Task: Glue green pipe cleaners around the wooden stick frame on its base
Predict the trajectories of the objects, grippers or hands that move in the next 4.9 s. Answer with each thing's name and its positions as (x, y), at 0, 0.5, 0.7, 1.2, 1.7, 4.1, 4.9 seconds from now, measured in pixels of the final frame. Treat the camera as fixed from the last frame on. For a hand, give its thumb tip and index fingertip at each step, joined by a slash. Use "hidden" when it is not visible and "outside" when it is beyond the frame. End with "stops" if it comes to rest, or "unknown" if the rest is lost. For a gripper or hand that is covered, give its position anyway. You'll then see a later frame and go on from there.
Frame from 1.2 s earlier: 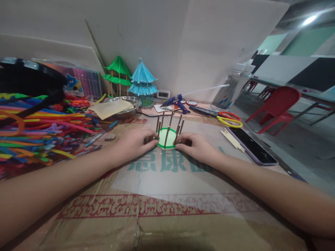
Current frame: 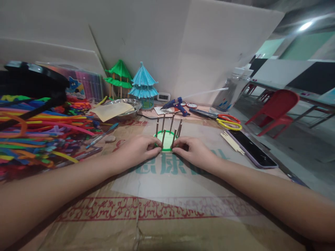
green pipe cleaner: (167, 151) (167, 150) (167, 151) (173, 157) stops
blue hot glue gun: (175, 104) (175, 104) (175, 104) (175, 104) (174, 104) (188, 146) (196, 136)
left hand: (160, 149)/(161, 149) (161, 149)/(161, 150) (160, 149)/(160, 149) (157, 147)/(156, 148) (156, 147)/(156, 148) (154, 145)/(153, 145) (154, 144)/(154, 145)
right hand: (173, 150)/(172, 151) (173, 150)/(172, 151) (174, 150)/(174, 151) (188, 128)/(188, 130) (178, 112)/(178, 107) (184, 156)/(193, 152) (195, 148)/(198, 145)

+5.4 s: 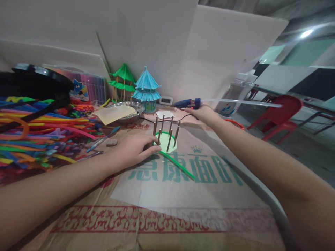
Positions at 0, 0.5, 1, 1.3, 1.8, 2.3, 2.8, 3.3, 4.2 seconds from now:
green pipe cleaner: (175, 162) (174, 162) (175, 162) (175, 161) (173, 156) (171, 152) (169, 153) stops
blue hot glue gun: (188, 104) (176, 106) stops
left hand: (159, 148)/(156, 147) (160, 150)/(157, 150) (156, 150)/(157, 151) (158, 151)/(156, 151) (159, 151)/(156, 152) (159, 151)/(157, 151) (156, 146)/(156, 146) (162, 152)/(162, 151) (150, 131)/(149, 141)
right hand: (184, 110)/(188, 112) (176, 111)/(177, 111) (187, 118)/(188, 117) (184, 140)/(190, 142) (183, 158)/(182, 160) (182, 148)/(180, 147) (178, 152)/(174, 152) stops

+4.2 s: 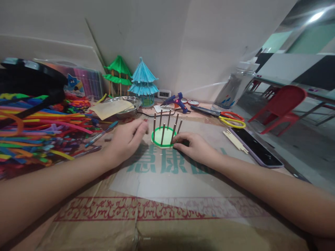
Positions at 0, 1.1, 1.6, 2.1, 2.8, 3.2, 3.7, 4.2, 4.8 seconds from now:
left hand: (147, 124)/(146, 134) (161, 135)/(162, 118) (159, 134)/(158, 136) (92, 53)/(88, 101) (156, 144)/(158, 142) (151, 145)/(150, 153) (159, 146)/(158, 144) stops

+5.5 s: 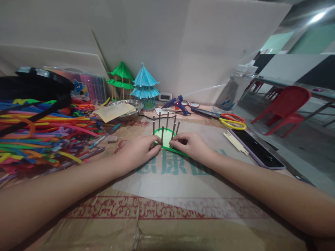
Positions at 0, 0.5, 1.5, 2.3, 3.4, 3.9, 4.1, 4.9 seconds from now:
green pipe cleaner: (171, 150) (170, 150) (166, 146) stops
left hand: (160, 146)/(159, 146) (159, 146)/(159, 147) (160, 146)/(159, 146) (159, 144)/(160, 146) (155, 142)/(150, 150) (160, 152)/(152, 159) (158, 147)/(156, 144) (160, 146)/(159, 146)
right hand: (170, 143)/(170, 145) (170, 158)/(174, 146) (173, 144)/(169, 145) (173, 147)/(170, 148) (173, 146)/(170, 147) stops

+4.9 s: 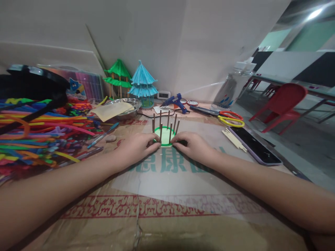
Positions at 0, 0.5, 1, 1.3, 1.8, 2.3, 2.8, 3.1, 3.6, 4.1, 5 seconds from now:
wooden stick frame on pale green base: (165, 132) (164, 133) (164, 132) (164, 133) (162, 128) (157, 114) (148, 94) (155, 99) (160, 104) (163, 128) (164, 131)
green pipe cleaner: (166, 145) (171, 149) (171, 150) (171, 151) (165, 142) (160, 128) (154, 106) (163, 120) (165, 124) (160, 140) (164, 146)
scissors with red and yellow handles: (224, 116) (224, 116) (224, 116) (224, 116) (225, 114) (232, 111) (174, 108) (176, 119) (186, 126) (184, 153) (184, 159)
left hand: (159, 144)/(158, 144) (157, 142)/(157, 143) (158, 143)/(157, 144) (158, 142)/(157, 144) (156, 134)/(152, 136) unknown
right hand: (175, 144)/(170, 145) (186, 131)/(188, 137) (192, 116)/(191, 109) (215, 114)/(211, 107) (228, 120)/(222, 111) (227, 116)/(230, 108) (183, 133)/(189, 115) (181, 134)/(185, 120) (181, 137)/(188, 125) (193, 150)/(184, 147) (169, 151)/(170, 146)

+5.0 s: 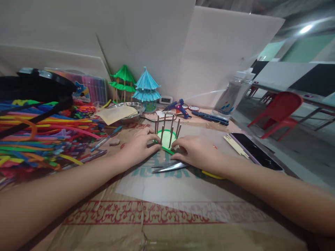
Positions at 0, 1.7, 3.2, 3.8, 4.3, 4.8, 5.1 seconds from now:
wooden stick frame on pale green base: (167, 136) (160, 121) (167, 127) (152, 102) (154, 106) (164, 132) (163, 132)
green pipe cleaner: (167, 151) (162, 130) (168, 139) (152, 112) (155, 119) (162, 145) (163, 146)
scissors with red and yellow handles: (187, 165) (200, 136) (196, 147) (198, 150) stops
left hand: (161, 145)/(161, 144) (157, 132)/(157, 134) (161, 138)/(159, 141) (151, 113)/(146, 116) (149, 116)/(146, 118) (158, 141)/(157, 140) (158, 142)/(156, 140)
right hand: (172, 156)/(173, 150) (202, 144)/(193, 130) (194, 153)/(194, 145) (207, 153)/(194, 149) (184, 135)/(183, 138) (189, 128)/(189, 132) (169, 150)/(173, 146)

